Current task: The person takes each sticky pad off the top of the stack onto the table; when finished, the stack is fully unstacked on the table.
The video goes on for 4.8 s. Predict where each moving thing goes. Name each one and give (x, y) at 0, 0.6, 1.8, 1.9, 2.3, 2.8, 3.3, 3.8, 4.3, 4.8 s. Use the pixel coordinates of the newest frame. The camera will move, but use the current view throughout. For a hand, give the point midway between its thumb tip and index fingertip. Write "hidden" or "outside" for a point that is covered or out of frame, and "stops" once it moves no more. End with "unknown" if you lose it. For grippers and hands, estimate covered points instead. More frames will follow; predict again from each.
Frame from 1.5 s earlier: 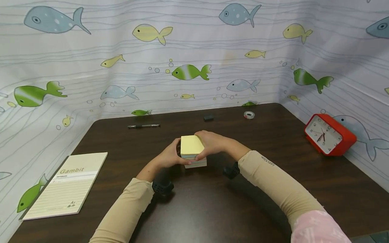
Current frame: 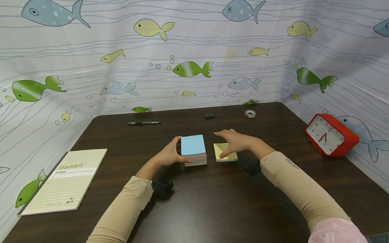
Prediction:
blue sticky pad: (193, 145) (192, 146) (210, 142) (214, 140) (229, 141) (245, 143) (252, 148) (257, 151) stops
right hand: (213, 146) (190, 145) (207, 142) (211, 141) (227, 141) (244, 142) (250, 146) (235, 142) (215, 143) (193, 148)

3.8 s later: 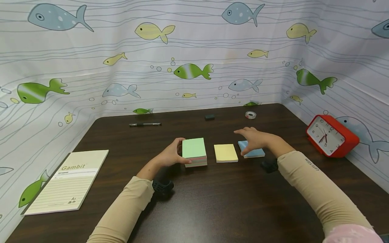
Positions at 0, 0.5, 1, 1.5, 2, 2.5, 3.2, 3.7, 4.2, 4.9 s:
green sticky pad: (194, 148) (194, 148) (193, 148) (194, 148) (202, 147) (230, 144) (257, 144) (272, 143) (279, 145) (276, 147)
right hand: (235, 143) (215, 143) (193, 149) (193, 150) (202, 148) (230, 145) (258, 145) (271, 144) (280, 146) (244, 142)

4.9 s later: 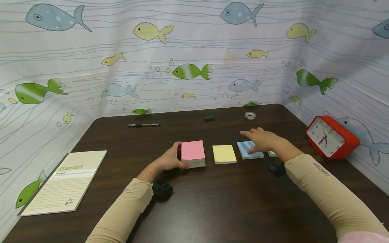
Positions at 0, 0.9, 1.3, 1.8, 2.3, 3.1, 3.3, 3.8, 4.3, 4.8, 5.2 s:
pink sticky pad: (193, 151) (192, 150) (194, 150) (201, 152) (199, 170) (196, 183) stops
yellow sticky pad: hidden hidden (185, 152) (185, 152) (185, 152) (185, 152) (185, 152) (189, 152) (199, 150) (210, 154) (219, 164)
right hand: (242, 143) (193, 150) (195, 152) (202, 155) (200, 173) (192, 167) (192, 155) (190, 152) (200, 151) (211, 155) (221, 166)

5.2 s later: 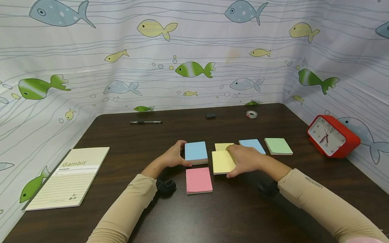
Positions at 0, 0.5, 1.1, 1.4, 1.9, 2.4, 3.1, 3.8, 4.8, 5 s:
yellow sticky pad: (223, 162) (231, 176) (233, 178) stops
blue sticky pad: (196, 151) (196, 151) (196, 151) (196, 151) (195, 152) (198, 151) (212, 153) (233, 158) (259, 169) (264, 172)
right hand: (224, 164) (232, 177) (216, 164) (207, 156) (192, 152) (196, 153) (210, 154) (229, 158) (257, 167) (261, 170)

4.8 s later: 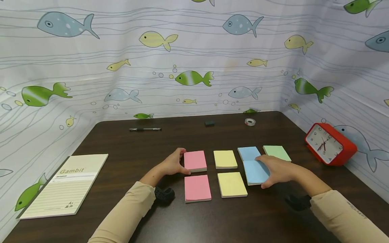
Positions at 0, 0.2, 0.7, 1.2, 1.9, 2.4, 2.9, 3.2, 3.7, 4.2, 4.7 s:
pink sticky pad: (195, 160) (195, 160) (195, 160) (195, 160) (195, 160) (195, 160) (193, 159) (194, 157) (207, 154) (221, 157) (238, 161)
right hand: (256, 173) (260, 176) (257, 171) (243, 168) (214, 160) (198, 160) (195, 162) (196, 159) (208, 157) (222, 160) (239, 163)

